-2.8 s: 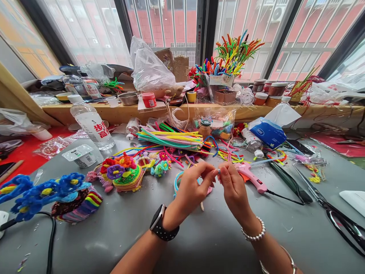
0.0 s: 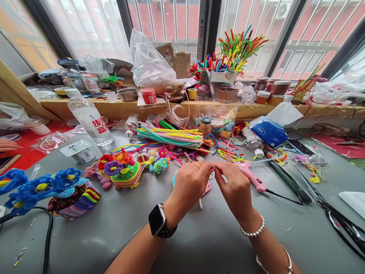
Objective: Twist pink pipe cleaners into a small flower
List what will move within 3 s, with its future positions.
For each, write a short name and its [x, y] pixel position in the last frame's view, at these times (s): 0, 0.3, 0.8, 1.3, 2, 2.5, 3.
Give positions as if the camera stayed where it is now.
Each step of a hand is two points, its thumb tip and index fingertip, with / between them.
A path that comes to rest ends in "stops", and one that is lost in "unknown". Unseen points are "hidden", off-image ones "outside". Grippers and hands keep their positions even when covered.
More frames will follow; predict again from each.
small light blue pipe cleaner piece: [221, 159] [223, 156] [212, 164] [214, 167] [217, 173] [216, 166] [218, 168]
left hand: [212, 170]/[211, 169] [208, 166]/[207, 170] [208, 166]/[209, 166] [211, 169]/[213, 168] [212, 171]/[216, 171] [214, 172]/[217, 165] [215, 173]/[218, 166]
right hand: [218, 169]/[211, 167] [227, 161]/[222, 159] [217, 168]/[214, 169] [216, 169]/[217, 172] [219, 172]/[219, 178] [218, 166]/[214, 167] [219, 167]/[222, 174]

